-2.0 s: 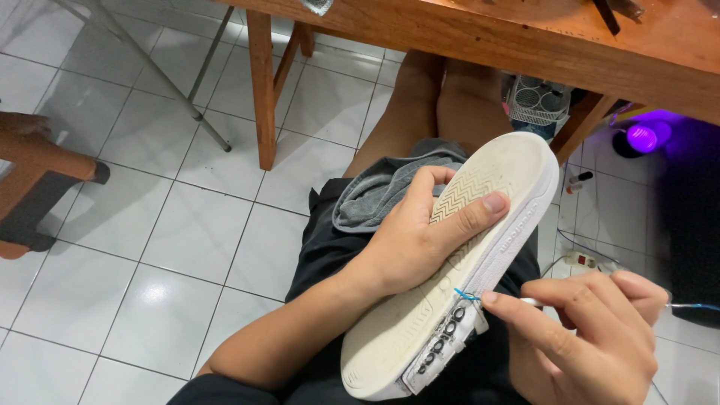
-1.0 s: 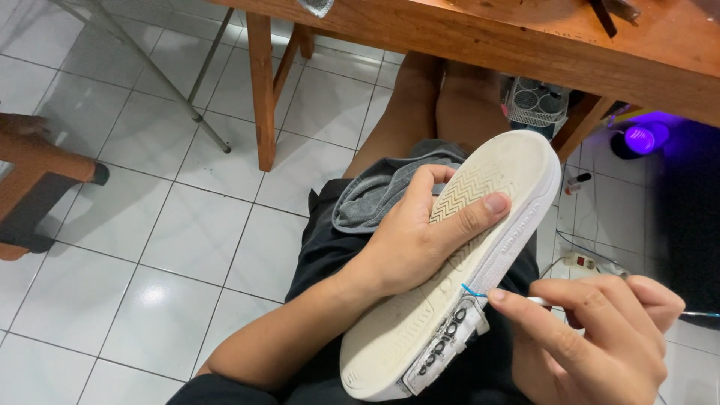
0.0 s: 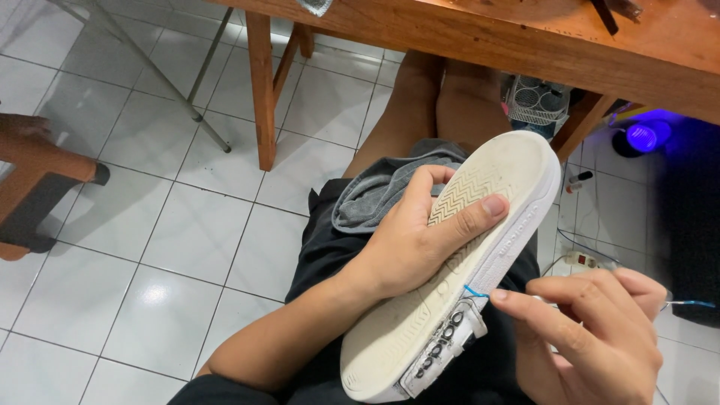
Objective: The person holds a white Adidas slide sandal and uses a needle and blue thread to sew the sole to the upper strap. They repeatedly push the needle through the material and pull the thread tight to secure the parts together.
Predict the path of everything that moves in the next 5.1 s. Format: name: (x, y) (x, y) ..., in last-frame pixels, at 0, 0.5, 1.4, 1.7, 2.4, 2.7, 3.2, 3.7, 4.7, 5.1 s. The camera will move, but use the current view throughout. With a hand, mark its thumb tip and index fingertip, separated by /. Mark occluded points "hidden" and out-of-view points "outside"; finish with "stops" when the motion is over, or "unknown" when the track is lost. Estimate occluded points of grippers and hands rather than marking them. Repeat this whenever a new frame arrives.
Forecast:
white Adidas slide sandal: (452, 266) (453, 264) (451, 255) stops
needle tool with blue thread: (537, 299) (537, 308) (480, 299) (480, 301) (498, 303) (484, 302) (477, 302) stops
left hand: (497, 202)/(468, 186) (500, 208)/(462, 184) (489, 198)/(449, 168) (487, 199)/(443, 164) (482, 200)/(439, 166) (483, 200)/(439, 166) (483, 200)/(437, 165) (487, 201)/(438, 166) (487, 205)/(440, 166) (488, 204)/(433, 165)
right hand: (519, 288)/(494, 295) (522, 292)/(490, 305) (492, 311)/(485, 311) (490, 317)/(487, 316) (513, 310)/(505, 312) (504, 308)/(489, 311) (496, 312)/(481, 315) (481, 324)/(479, 317) (499, 314)/(484, 318) (483, 314)/(477, 318)

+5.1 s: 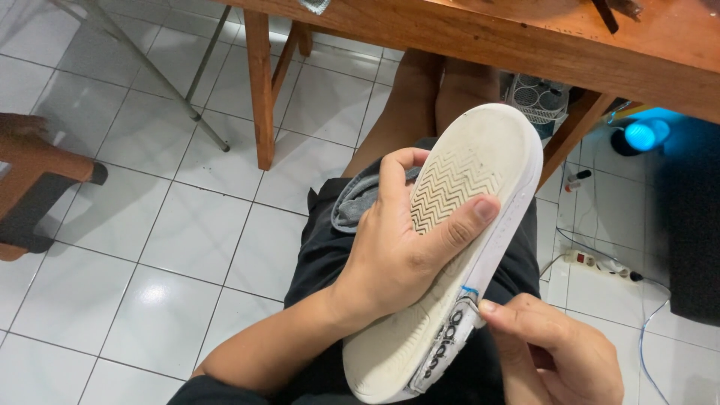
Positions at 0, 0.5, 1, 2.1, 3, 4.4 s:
needle tool with blue thread: (477, 298) (496, 301) (485, 302) (476, 293) (489, 323) (485, 324)
right hand: (482, 314)/(476, 318) (509, 308)/(506, 316) (502, 308)/(494, 312) (490, 311)/(475, 314) (506, 313)/(500, 315) (507, 309)/(497, 315)

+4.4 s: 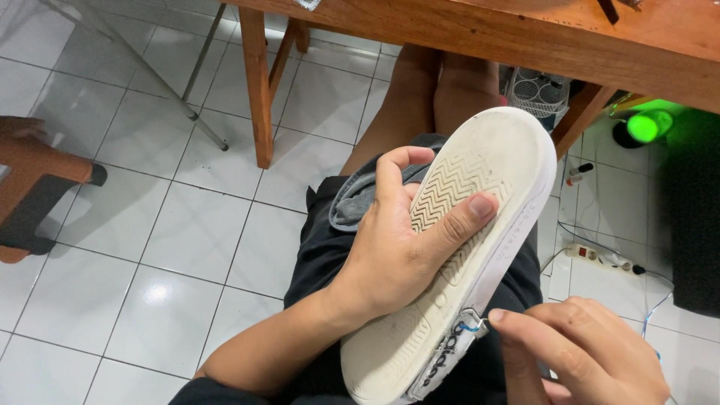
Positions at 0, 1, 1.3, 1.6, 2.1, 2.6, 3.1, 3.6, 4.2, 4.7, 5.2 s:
white Adidas slide sandal: (450, 256) (448, 255) (447, 256) (448, 257) (448, 257) (451, 259) (452, 260) (453, 262) (414, 239) (396, 238) (362, 199)
needle tool with blue thread: (484, 322) (487, 316) (488, 316) (491, 320) (484, 320) (494, 327) (521, 336) (573, 318) (568, 325) (544, 325) (598, 306)
left hand: (485, 202)/(433, 162) (485, 201)/(431, 162) (483, 202)/(431, 164) (484, 201)/(430, 163) (485, 203)/(431, 165) (489, 205)/(437, 167) (491, 207)/(437, 166) (480, 200)/(456, 170) (412, 168)/(476, 171) (354, 158)/(489, 177) (320, 103)/(447, 108)
right hand: (506, 307)/(496, 313) (532, 299)/(499, 304) (524, 299)/(499, 304) (522, 303)/(504, 314) (510, 303)/(496, 311) (510, 308)/(506, 320) (472, 302)/(494, 297) (546, 301)/(542, 286) (551, 317)/(535, 296) (520, 318)/(509, 299) (565, 304)/(561, 275)

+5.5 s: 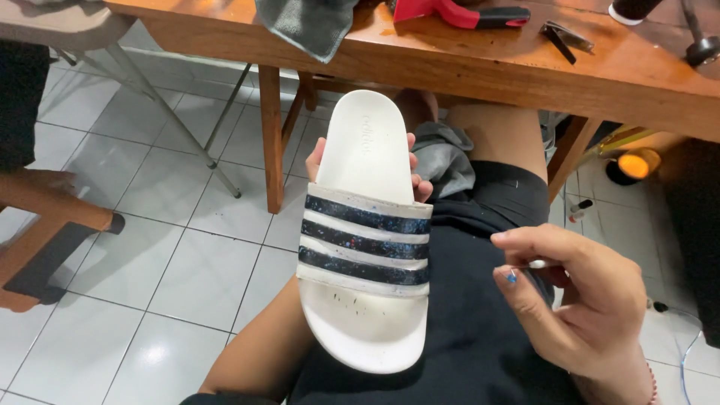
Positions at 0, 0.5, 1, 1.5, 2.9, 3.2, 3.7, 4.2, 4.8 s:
white Adidas slide sandal: (364, 232) (391, 252) (411, 260) (420, 273) (398, 215) (421, 198) (389, 191) (380, 191) (407, 201)
needle tool with blue thread: (537, 264) (497, 280) (493, 280) (483, 294) (470, 289) (524, 236) (547, 211) (541, 210) (572, 217)
left hand: (342, 192)/(406, 178) (394, 229)/(417, 200) (394, 188)/(433, 203) (428, 208)/(448, 231) (369, 169)/(391, 179) (366, 169)/(378, 168) (339, 175)/(329, 152) (332, 179)/(318, 154) (371, 211)/(378, 150)
right hand: (506, 265)/(505, 243) (486, 281)/(462, 232) (459, 282)/(474, 228) (461, 294)/(470, 244) (427, 329)/(460, 244) (478, 262)/(520, 186) (511, 241)/(532, 177) (512, 235)/(526, 182) (548, 221)/(534, 183)

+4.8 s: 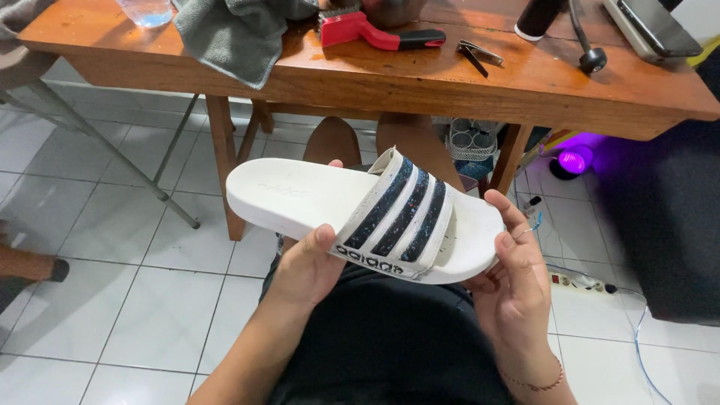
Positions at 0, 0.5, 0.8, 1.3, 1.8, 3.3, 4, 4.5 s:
white Adidas slide sandal: (368, 218) (364, 216) (349, 214) (339, 210) (332, 213) (332, 211) (337, 213) (331, 220)
needle tool with blue thread: (524, 232) (517, 224) (509, 219) (500, 222) (495, 223) (495, 222) (508, 236) (503, 315)
left hand: (330, 230)/(338, 166) (347, 249)/(332, 169) (379, 250)/(331, 170) (383, 257)/(318, 169) (383, 258)/(307, 165) (381, 255)/(313, 166) (360, 266)/(316, 159) (337, 277)/(341, 199)
right hand: (503, 236)/(489, 199) (500, 231)/(486, 197) (492, 227)/(476, 199) (479, 238)/(469, 209) (476, 240)/(464, 213) (474, 240)/(463, 214) (489, 255)/(473, 235) (475, 313)/(457, 299)

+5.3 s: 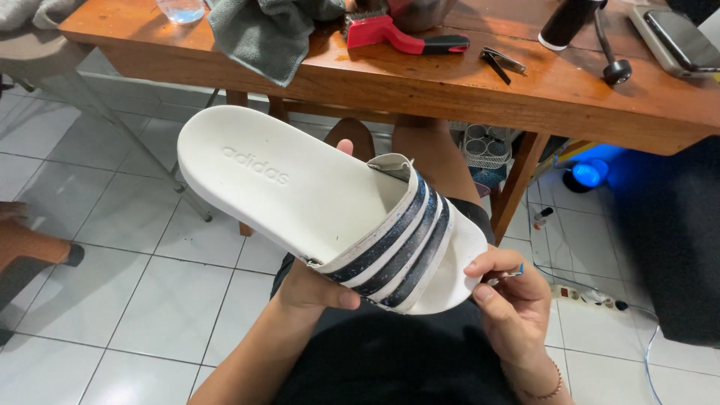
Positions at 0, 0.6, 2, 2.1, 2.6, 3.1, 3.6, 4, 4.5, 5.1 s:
white Adidas slide sandal: (334, 209) (337, 214) (379, 269) (379, 269) (383, 270) (382, 268) (383, 271) (382, 269) (383, 268) (376, 260)
needle tool with blue thread: (498, 279) (542, 262) (464, 223) (464, 223) (467, 233) (444, 209) (442, 217) (417, 274) (373, 299) (419, 282)
left hand: (363, 301)/(372, 231) (293, 264)/(371, 202) (338, 296)/(403, 261) (337, 296)/(400, 266) (342, 291)/(406, 263) (343, 284)/(413, 243) (345, 287)/(401, 274) (343, 279)/(418, 256) (347, 272)/(412, 266) (337, 254)/(412, 230)
right hand: (483, 287)/(471, 278) (555, 260)/(527, 243) (483, 232)/(472, 230) (484, 233)/(475, 231) (478, 241)/(479, 235) (460, 219)/(458, 218) (456, 222)/(455, 223) (438, 274)/(430, 272) (415, 304)/(386, 296) (442, 276)/(431, 275)

